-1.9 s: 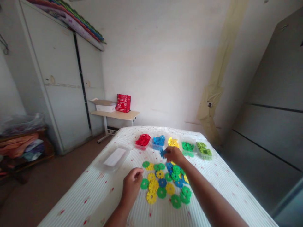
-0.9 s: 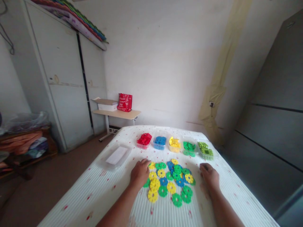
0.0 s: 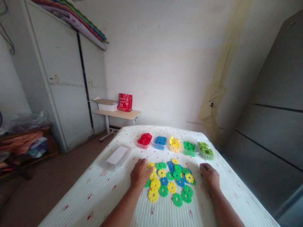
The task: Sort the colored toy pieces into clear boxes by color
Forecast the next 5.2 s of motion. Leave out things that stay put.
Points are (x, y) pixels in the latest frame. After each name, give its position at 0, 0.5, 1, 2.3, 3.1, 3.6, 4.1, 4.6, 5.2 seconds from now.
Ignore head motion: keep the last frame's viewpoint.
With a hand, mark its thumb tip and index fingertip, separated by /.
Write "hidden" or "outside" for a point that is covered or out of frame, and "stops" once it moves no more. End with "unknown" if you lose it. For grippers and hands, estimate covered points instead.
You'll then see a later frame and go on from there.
yellow snowflake disc: (151, 165) (151, 167) (158, 170) hidden hidden hidden hidden hidden hidden
left hand: (151, 167)/(148, 165) (147, 169)/(148, 167) (153, 172)/(156, 163) (146, 173)/(151, 166) (161, 177)/(160, 167) (158, 179)/(159, 168) (158, 180)/(157, 167) (159, 184)/(159, 169) (164, 193)/(168, 175)
right hand: (202, 167)/(200, 167) (202, 166)/(200, 167) (178, 169)/(175, 167) (193, 163)/(191, 164) (189, 165)/(186, 163) (182, 176)/(181, 176) (183, 182)/(180, 176) (173, 194)/(171, 189) (190, 176)/(185, 173)

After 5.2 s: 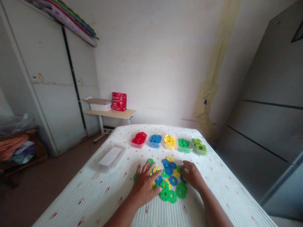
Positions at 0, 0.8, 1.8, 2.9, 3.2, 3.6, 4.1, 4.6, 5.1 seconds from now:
blue snowflake disc: hidden hidden hidden hidden hidden (167, 172) (168, 171) (165, 172) (155, 171)
left hand: (159, 191)/(162, 172) (158, 192)/(159, 194) (157, 190)/(160, 192) (147, 173)/(152, 173) (146, 173)/(151, 172) (147, 172)/(151, 172) (147, 172)/(151, 172) (151, 175)/(155, 172) (154, 170)/(152, 174)
right hand: (185, 173)/(180, 170) (188, 171)/(184, 169) (184, 170)/(182, 166) (175, 172)/(172, 166) (177, 171)/(174, 167) (174, 170)/(170, 166) (169, 174)/(167, 167) (168, 173)/(166, 171) (170, 169)/(169, 167)

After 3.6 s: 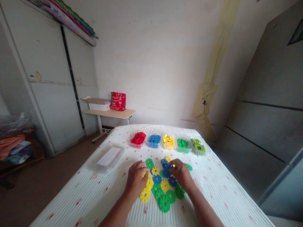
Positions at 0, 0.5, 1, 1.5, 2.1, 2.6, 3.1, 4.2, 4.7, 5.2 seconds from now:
blue snowflake disc: (166, 172) (167, 172) (164, 172) (154, 171) hidden hidden hidden hidden hidden hidden
left hand: (146, 172)/(150, 172) (146, 172)/(150, 172) (150, 175)/(154, 173) (153, 170)/(151, 174) (142, 156)/(144, 154) (133, 166)/(135, 166) stops
right hand: (173, 170)/(168, 167) (168, 174)/(166, 168) (167, 174)/(164, 171) (169, 170)/(168, 167) (182, 163)/(180, 164) (178, 163)/(176, 161) (176, 161)/(173, 159) (181, 143)/(180, 143) (200, 164)/(198, 165) (198, 164)/(197, 165)

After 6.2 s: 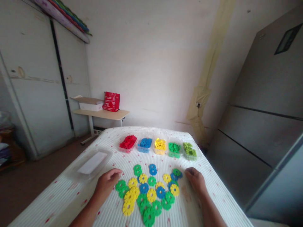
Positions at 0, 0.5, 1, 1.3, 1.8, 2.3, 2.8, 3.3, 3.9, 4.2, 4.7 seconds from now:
green snowflake disc: (122, 188) (122, 188) (122, 188) (122, 188) (122, 188) (122, 188) (122, 189) (125, 176) (142, 187) (163, 167) hidden
yellow snowflake disc: (175, 190) (177, 187) (173, 175) (167, 176) (166, 144) hidden hidden hidden hidden hidden hidden
yellow snowflake disc: (167, 178) (167, 178) (167, 178) (166, 179) (165, 144) hidden hidden hidden hidden hidden hidden
left hand: (120, 174)/(122, 173) (120, 175)/(122, 174) (120, 175)/(123, 175) (120, 175)/(122, 175) (120, 175)/(123, 175) (120, 176)/(123, 175) (118, 201)/(127, 186) (120, 179)/(128, 176) (137, 193)/(138, 189) (132, 183)/(135, 182) (125, 179)/(130, 175)
right hand: (186, 172)/(185, 174) (178, 192)/(176, 185) (176, 177)/(169, 172) (171, 178)/(165, 174) (167, 149)/(167, 148) (169, 165)/(167, 167) (181, 168)/(180, 169) (172, 170)/(169, 170) (143, 192)/(143, 192) (165, 165)/(165, 167) (185, 164)/(182, 164)

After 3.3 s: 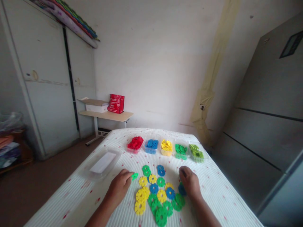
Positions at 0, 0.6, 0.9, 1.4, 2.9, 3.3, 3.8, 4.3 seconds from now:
green snowflake disc: (134, 177) (153, 188) (171, 168) hidden hidden hidden hidden hidden
green snowflake disc: (146, 170) (146, 170) (146, 170) (146, 170) (148, 170) (145, 168) (150, 174) (160, 182)
left hand: (130, 179)/(137, 176) (148, 193)/(150, 189) (143, 183)/(145, 182) (135, 180)/(139, 175) (146, 174)/(149, 168) (142, 170)/(145, 165) (147, 173)/(149, 167) (154, 178)/(156, 167)
right hand: (180, 171)/(178, 172) (155, 192)/(154, 193) (174, 166)/(174, 168) (193, 166)/(190, 166) (191, 169)/(189, 168) (191, 169)/(189, 168) (172, 172)/(169, 171) (164, 181)/(164, 178)

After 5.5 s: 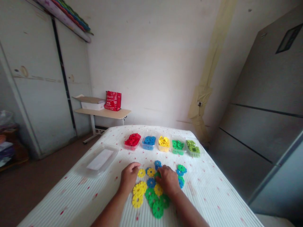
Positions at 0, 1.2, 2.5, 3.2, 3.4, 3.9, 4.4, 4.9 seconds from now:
blue snowflake disc: (158, 165) (158, 165) (158, 165) (158, 165) (158, 165) (160, 167) (154, 140) hidden
left hand: (138, 168)/(141, 166) (138, 168)/(141, 167) (137, 168)/(141, 166) (138, 168)/(141, 166) (138, 168)/(142, 165) (161, 171)/(161, 168) (152, 140)/(154, 138) (142, 152)/(145, 151)
right hand: (159, 177)/(158, 174) (184, 171)/(184, 168) (190, 166)/(187, 164) (188, 167)/(186, 166) (187, 167)/(185, 166) (189, 165)/(186, 166) (189, 165)/(186, 166) (186, 164)/(183, 166)

